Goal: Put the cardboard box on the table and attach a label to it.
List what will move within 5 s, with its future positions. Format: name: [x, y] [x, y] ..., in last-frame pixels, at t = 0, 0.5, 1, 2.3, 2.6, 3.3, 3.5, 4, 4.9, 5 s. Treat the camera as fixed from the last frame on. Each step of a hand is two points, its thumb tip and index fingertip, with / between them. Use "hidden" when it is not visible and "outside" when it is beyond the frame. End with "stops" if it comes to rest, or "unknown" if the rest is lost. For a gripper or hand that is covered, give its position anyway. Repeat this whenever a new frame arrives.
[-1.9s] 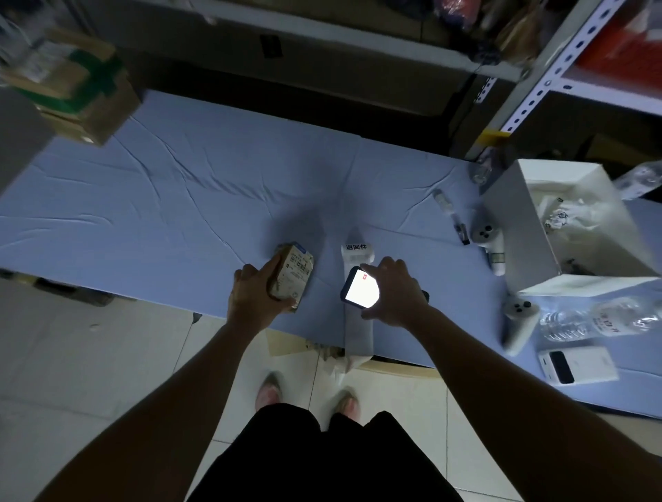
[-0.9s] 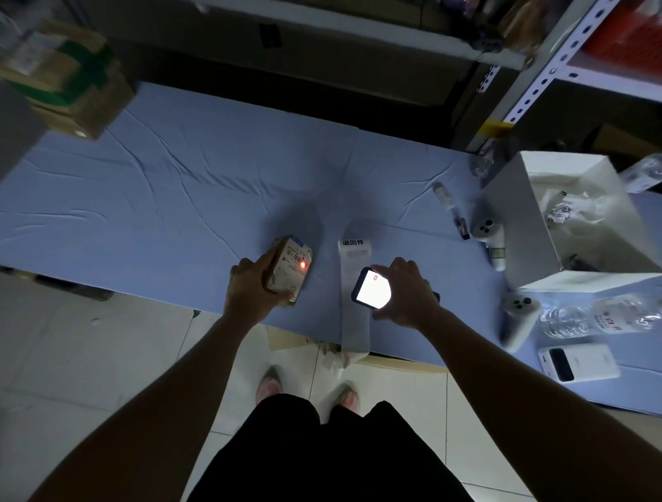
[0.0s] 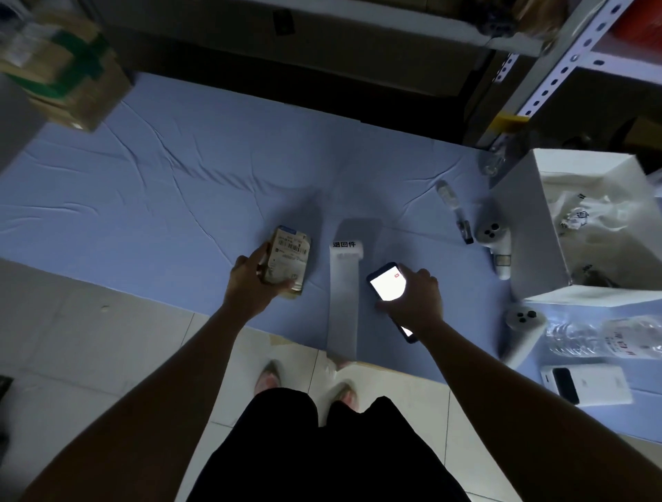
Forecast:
small cardboard box: [287, 260] [285, 261] [291, 276] [285, 261] stops
label roll with white backing strip: [344, 295] [344, 295] [340, 291] [338, 286] [337, 282] [332, 274] [327, 278] [285, 250] stops
white printed sticker label: hidden hidden hidden [347, 249] [348, 247] [322, 211] [315, 225] [308, 240] [273, 256] [274, 261]
left hand: [293, 283]/[269, 241] [290, 277]/[270, 251] [313, 237]/[315, 233] [344, 243]/[335, 253] [346, 242]/[327, 245] [319, 205]/[320, 199] [306, 221]/[313, 207] [289, 244]/[305, 233] [267, 249]/[266, 246] [268, 254]/[265, 253]
right hand: [374, 303]/[396, 267] [374, 288]/[405, 271] [337, 256]/[364, 262] [350, 250]/[363, 259] [348, 249]/[358, 258] [349, 263]/[352, 258] [341, 264]/[353, 255] [315, 240]/[325, 237] [278, 260]/[300, 251] [278, 264]/[297, 257]

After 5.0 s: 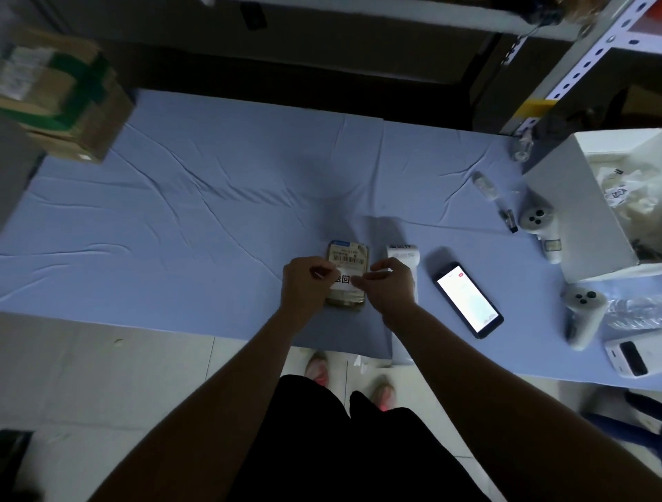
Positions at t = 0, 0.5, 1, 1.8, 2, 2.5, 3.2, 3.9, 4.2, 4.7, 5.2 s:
small cardboard box: [345, 274] [346, 274] [332, 276] outside outside outside outside [18, 233] outside hidden hidden
white printed sticker label: [344, 279] [344, 285] [331, 288] outside outside outside outside [16, 235] outside hidden hidden
left hand: [337, 274]/[334, 272] [334, 280]/[329, 264] [316, 290]/[312, 269] outside outside outside outside [7, 240]/[12, 229] outside outside outside
right hand: [350, 282]/[369, 272] [352, 285]/[357, 281] [349, 297]/[342, 282] outside outside outside outside/[6, 226] [26, 237]/[37, 228] outside outside outside

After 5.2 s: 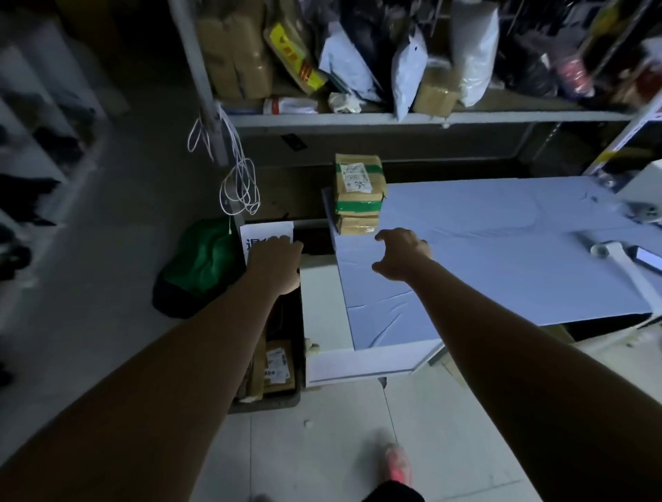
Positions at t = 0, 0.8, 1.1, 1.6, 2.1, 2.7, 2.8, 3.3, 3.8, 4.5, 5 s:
black handheld scanner phone: [648, 259] [648, 259] [648, 259] [648, 259] [648, 259] [648, 259] [648, 259] [655, 264] [651, 264] outside outside
cardboard box with green tape: [359, 184] [360, 182] [360, 182] [438, 183] [558, 222] [567, 243] [571, 241] [574, 240] [584, 238] stops
left hand: [294, 268]/[293, 252] [358, 180]/[343, 184] [365, 178]/[355, 179] [456, 178]/[443, 174] [589, 221]/[568, 217] [615, 253]/[572, 245] [621, 248]/[575, 241] [620, 255]/[587, 233] [627, 252]/[595, 230] [632, 250]/[594, 226] [627, 252]/[591, 230]
right hand: [376, 262]/[378, 233] [385, 176]/[396, 177] [380, 179]/[378, 172] [469, 183]/[464, 175] [606, 218]/[599, 212] [619, 236]/[609, 235] [629, 229]/[617, 224] [640, 260]/[643, 240] [661, 268]/[650, 249] outside/[653, 218] outside/[655, 221]

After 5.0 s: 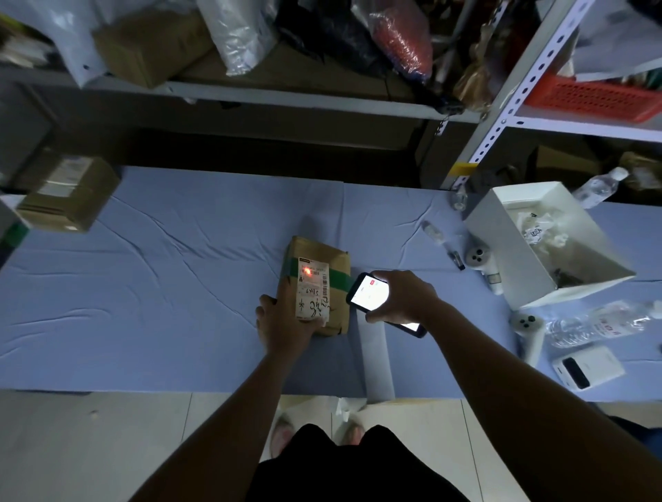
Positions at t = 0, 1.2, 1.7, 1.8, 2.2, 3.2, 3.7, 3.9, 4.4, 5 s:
black handheld scanner phone: [386, 304] [429, 311] [425, 331] [421, 331] [424, 329] stops
label roll with white backing strip: [373, 349] [373, 349] [373, 349] [373, 349] [373, 349] [388, 340] [388, 344] [389, 343] [384, 338] [376, 335]
white printed sticker label: hidden hidden hidden hidden hidden [379, 296] [383, 299] [383, 298] [365, 253] [339, 257]
left hand: [326, 322]/[290, 281] [336, 317]/[299, 279] [334, 314]/[297, 297] [333, 314]/[296, 299] [316, 308]/[276, 284] [383, 300]/[381, 302] [381, 299]/[384, 294] [379, 295]/[380, 297] [359, 251]/[358, 245] [333, 265]/[337, 250]
right hand: [365, 318]/[370, 285] [417, 329]/[414, 288] [409, 335]/[426, 301] [406, 335]/[421, 301] [385, 318]/[400, 290] [386, 296]/[381, 297] [387, 298]/[389, 322] [385, 299]/[397, 325] [385, 306]/[381, 306] [374, 288]/[377, 282]

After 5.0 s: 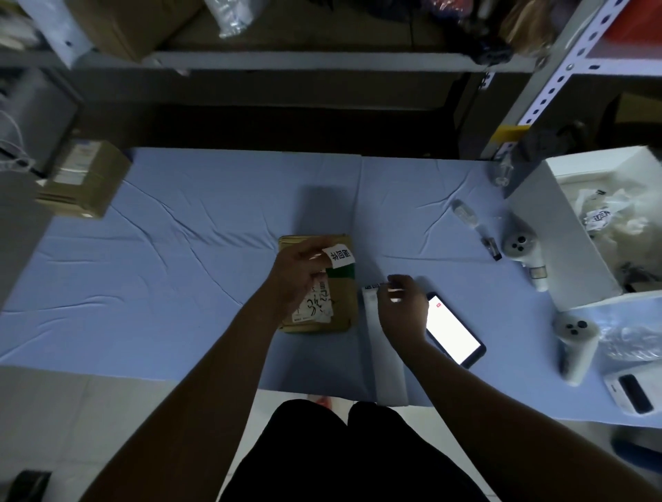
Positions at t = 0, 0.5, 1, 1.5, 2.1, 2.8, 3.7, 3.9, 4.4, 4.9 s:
cardboard box with green tape: [317, 284] [317, 284] [317, 284] [317, 284] [312, 280] [160, 363] outside outside [19, 256] [77, 249]
white printed sticker label: [338, 255] [333, 260] [311, 254] [306, 250] [306, 252] [144, 316] outside outside [27, 240] [82, 234]
left hand: [331, 264]/[336, 247] [300, 261]/[307, 257] [295, 252]/[293, 243] [292, 247]/[290, 244] [281, 249]/[281, 246] [131, 369]/[115, 341] outside outside [1, 267]/[8, 251] [62, 257]/[60, 240]
right hand: [382, 287]/[387, 279] [334, 264]/[346, 251] [311, 256]/[329, 237] [312, 247]/[311, 244] [326, 255]/[339, 239] [165, 336]/[179, 318] outside outside outside/[36, 242] [69, 255]/[87, 241]

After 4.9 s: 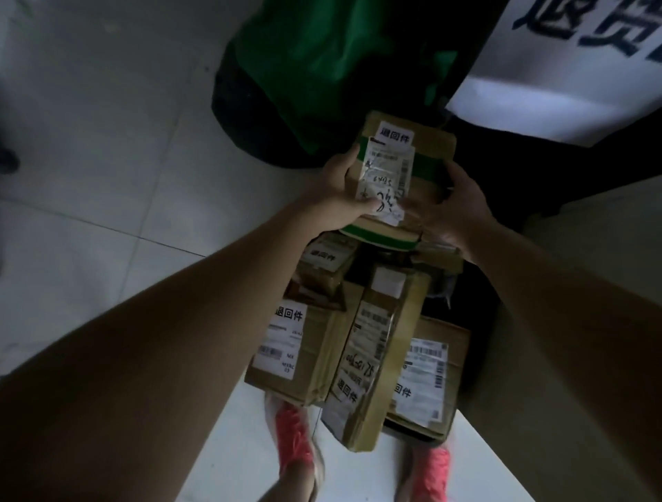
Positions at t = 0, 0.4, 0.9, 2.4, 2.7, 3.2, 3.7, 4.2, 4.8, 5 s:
cardboard box with green tape: [397, 181] [410, 172] [500, 225] [500, 225] [500, 225] [500, 225] hidden hidden hidden hidden
white printed sticker label: [394, 135] [405, 122] hidden [606, 132] [606, 132] hidden hidden hidden hidden hidden
left hand: [376, 204]/[355, 145] [391, 195]/[382, 125] unknown
right hand: [398, 203]/[428, 165] [447, 223]/[481, 155] unknown

